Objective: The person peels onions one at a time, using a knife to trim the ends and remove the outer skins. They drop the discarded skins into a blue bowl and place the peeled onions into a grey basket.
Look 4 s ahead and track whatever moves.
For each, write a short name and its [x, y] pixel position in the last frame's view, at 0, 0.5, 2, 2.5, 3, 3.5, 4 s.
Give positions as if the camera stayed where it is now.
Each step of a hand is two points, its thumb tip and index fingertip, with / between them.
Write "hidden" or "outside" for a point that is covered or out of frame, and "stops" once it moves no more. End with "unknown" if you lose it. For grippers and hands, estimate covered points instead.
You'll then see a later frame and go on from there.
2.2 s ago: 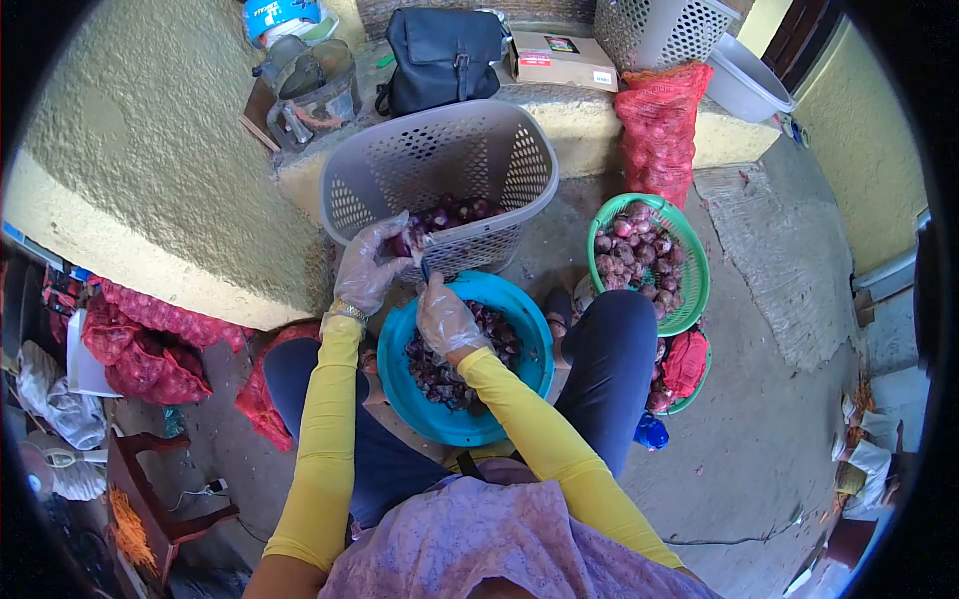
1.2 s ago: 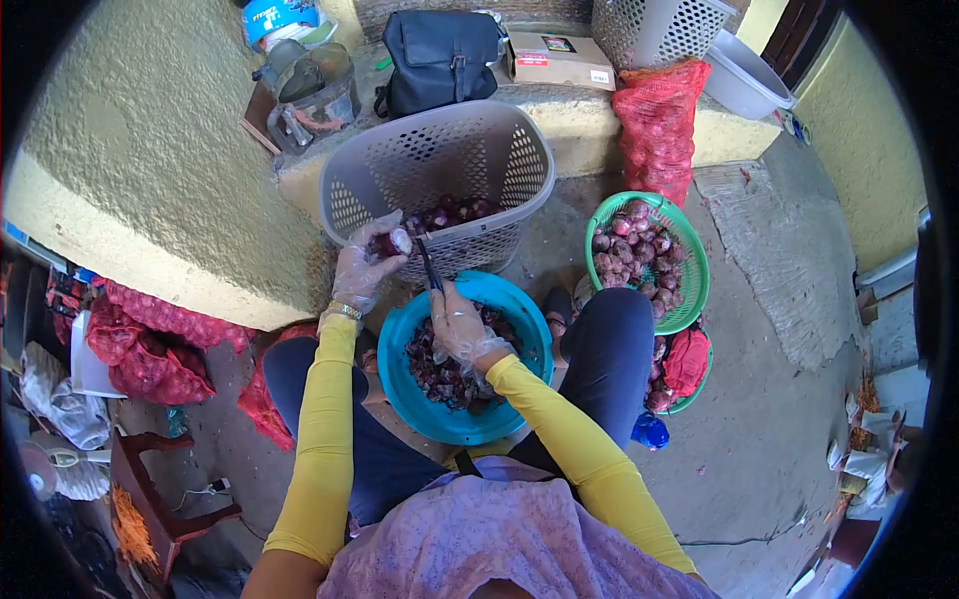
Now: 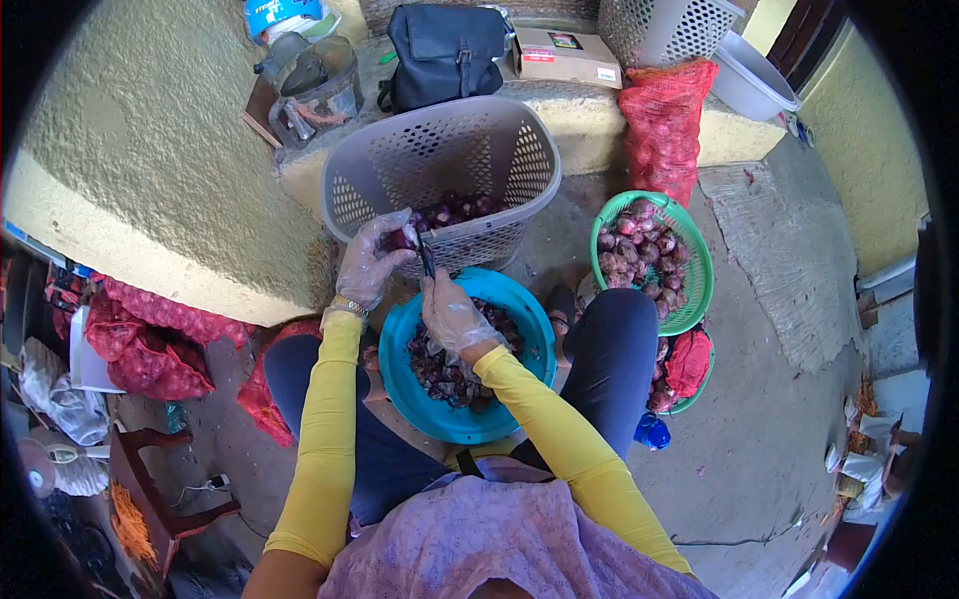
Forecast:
knife with dark blue handle: [426, 256] [424, 256] [464, 275] [458, 249] [451, 243] [468, 242] [483, 252]
partly peeled purple onion: [402, 238] [400, 238] [380, 278] [384, 266] [399, 266] [423, 308] [417, 289]
left hand: [411, 259]/[403, 223] [414, 257]/[404, 221] [389, 300]/[382, 246] [391, 284]/[387, 238] [383, 266]/[407, 243] [410, 294]/[434, 287] [401, 275]/[415, 272]
right hand: [425, 281]/[433, 282] [421, 287]/[433, 278] [478, 306]/[465, 306] [466, 270]/[457, 279] [427, 274]/[424, 252] [449, 265]/[448, 262] [468, 272]/[468, 265]

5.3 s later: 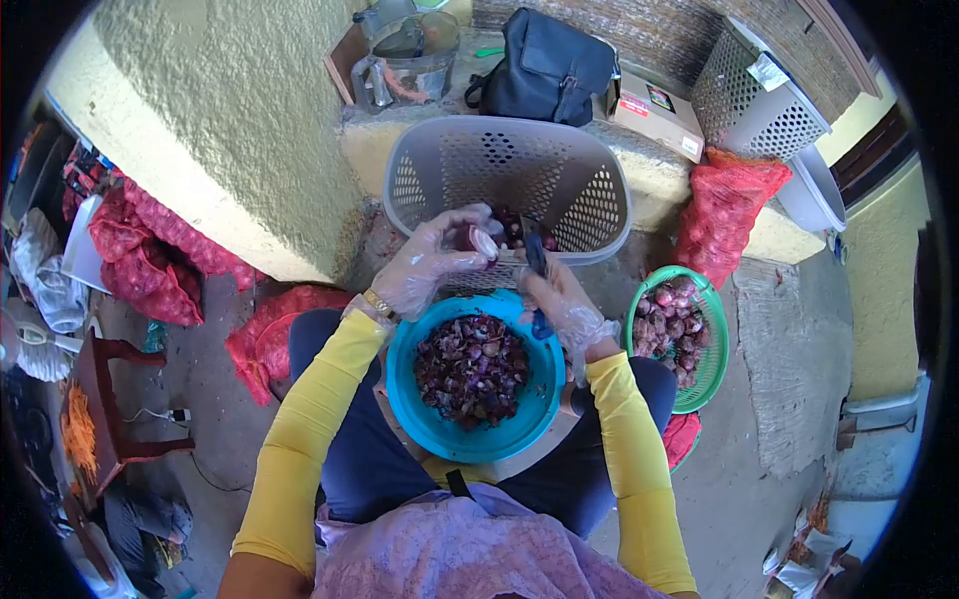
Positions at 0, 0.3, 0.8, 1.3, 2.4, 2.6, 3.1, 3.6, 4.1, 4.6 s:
knife with dark blue handle: [535, 252] [517, 272] [512, 273] [499, 268] [494, 266] [492, 265] [495, 271] [493, 271] [496, 266] [500, 265]
right hand: [514, 279]/[511, 262] [518, 309]/[526, 269] [511, 311]/[529, 276] [499, 315]/[519, 266] [490, 317]/[512, 263] [489, 322]/[510, 268] [496, 308]/[508, 271] [495, 314]/[510, 276] [499, 314]/[514, 276] [501, 302]/[517, 263]

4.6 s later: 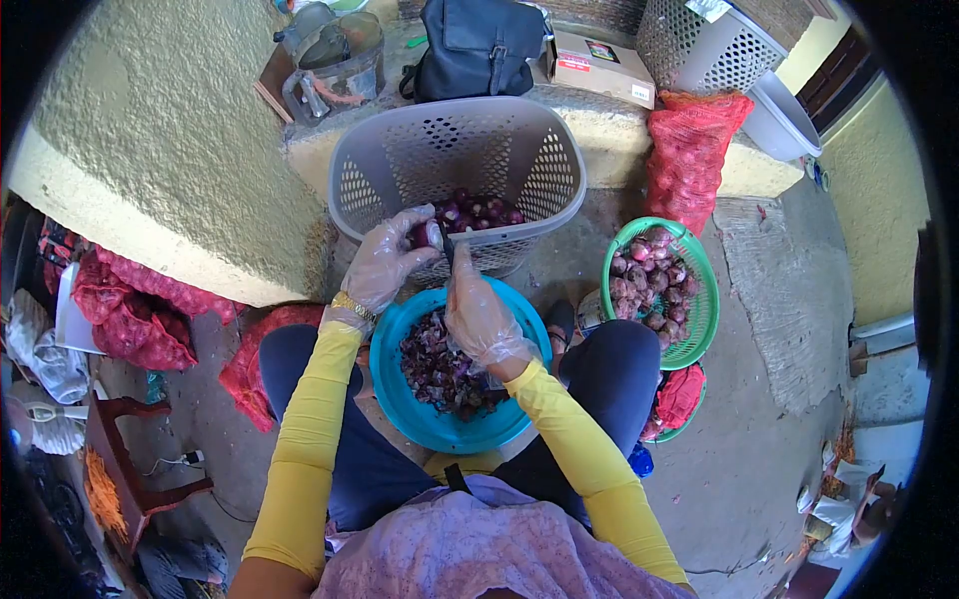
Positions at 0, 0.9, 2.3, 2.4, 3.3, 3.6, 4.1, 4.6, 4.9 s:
knife with dark blue handle: [448, 250] [449, 246] [467, 239] [465, 241] [458, 226] [484, 240] [478, 238] [469, 266] [541, 244]
partly peeled purple onion: [427, 235] [429, 233] [426, 233] [425, 233] [404, 223] [397, 218] hidden hidden hidden
left hand: [434, 255]/[433, 217] [435, 250]/[432, 209] [441, 244]/[436, 215] [442, 244]/[437, 216] [409, 231]/[412, 199] [408, 224]/[396, 193] [415, 217]/[414, 201] [434, 291]/[435, 254] [450, 294]/[451, 262]
right hand: [457, 288]/[466, 245] [457, 295]/[466, 239] [441, 260]/[452, 248] [444, 257]/[454, 245] [442, 246]/[452, 223] [454, 259]/[466, 247] [491, 251]/[467, 261] [476, 293]/[470, 298] [542, 264]/[543, 274]

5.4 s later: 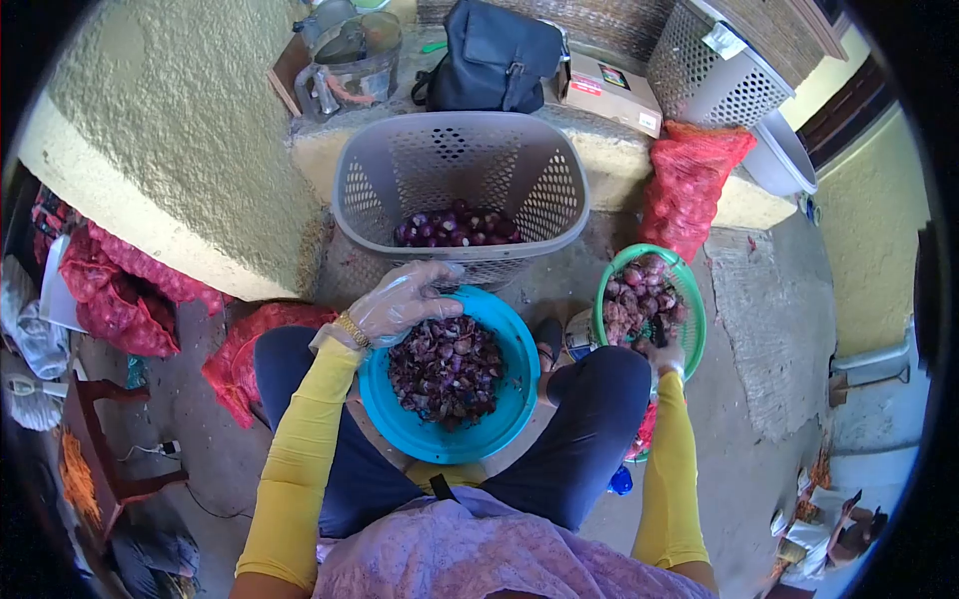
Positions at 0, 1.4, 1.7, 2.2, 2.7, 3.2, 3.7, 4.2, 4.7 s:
knife with dark blue handle: [659, 329] [681, 285] [548, 267] [507, 246] [492, 241] [481, 250] [476, 259] [475, 265] [471, 268]
onion with dry pinkish-brown skin: hidden [655, 299] [510, 282] [449, 260] [433, 248] [433, 228] [448, 235] [451, 238] [450, 246]
left hand: [459, 309]/[456, 275] [461, 311]/[461, 271] [472, 317]/[485, 263] [459, 296]/[462, 231] [443, 268]/[457, 234] [443, 245]/[431, 198] [459, 250]/[439, 209] [463, 247]/[452, 209] [461, 255]/[453, 224]
right hand: [648, 338]/[659, 338] [661, 301]/[657, 298] [530, 282]/[519, 276] [514, 231]/[481, 252] [494, 255]/[479, 256] [480, 281]/[477, 256] [474, 295]/[481, 272] [481, 306]/[485, 280] [459, 305]/[467, 293]

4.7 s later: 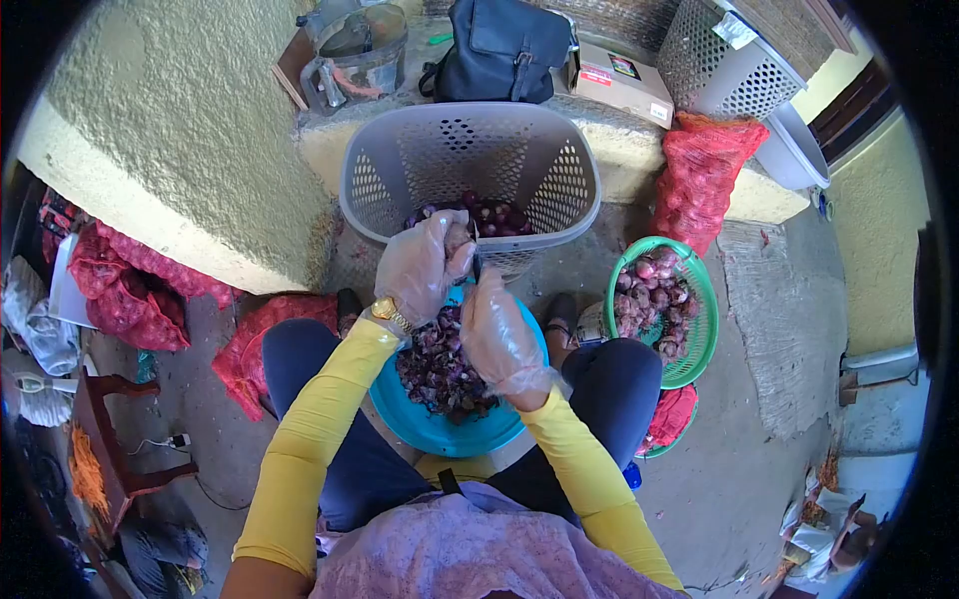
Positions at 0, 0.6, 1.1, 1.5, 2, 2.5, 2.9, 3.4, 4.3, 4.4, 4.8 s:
knife with dark blue handle: [478, 261] [474, 264] [473, 264] [466, 260] [469, 262] [508, 202] [485, 232] [484, 243] [480, 256] [477, 252] [468, 247]
onion with dry pinkish-brown skin: [457, 238] [453, 240] [453, 244] [446, 247] [447, 248] [449, 237] [445, 252] [446, 260] [447, 264] [443, 254] [440, 239]
left hand: [467, 247]/[459, 215] [469, 244]/[451, 223] [467, 242]/[450, 231] [450, 231]/[450, 252] [441, 220]/[446, 256] [429, 200]/[479, 218] [434, 201]/[475, 233] [445, 210]/[468, 254] [447, 220]/[470, 260] [434, 213]/[466, 247] [404, 214]/[449, 223]
right hand: [467, 298]/[475, 286] [462, 301]/[459, 300] [465, 303]/[471, 286] [465, 304]/[472, 281] [466, 301]/[477, 270] [509, 223]/[498, 209] [456, 276]/[491, 245] [456, 289]/[499, 248] [448, 284]/[472, 258] [447, 272]/[467, 266] [439, 255]/[451, 269]

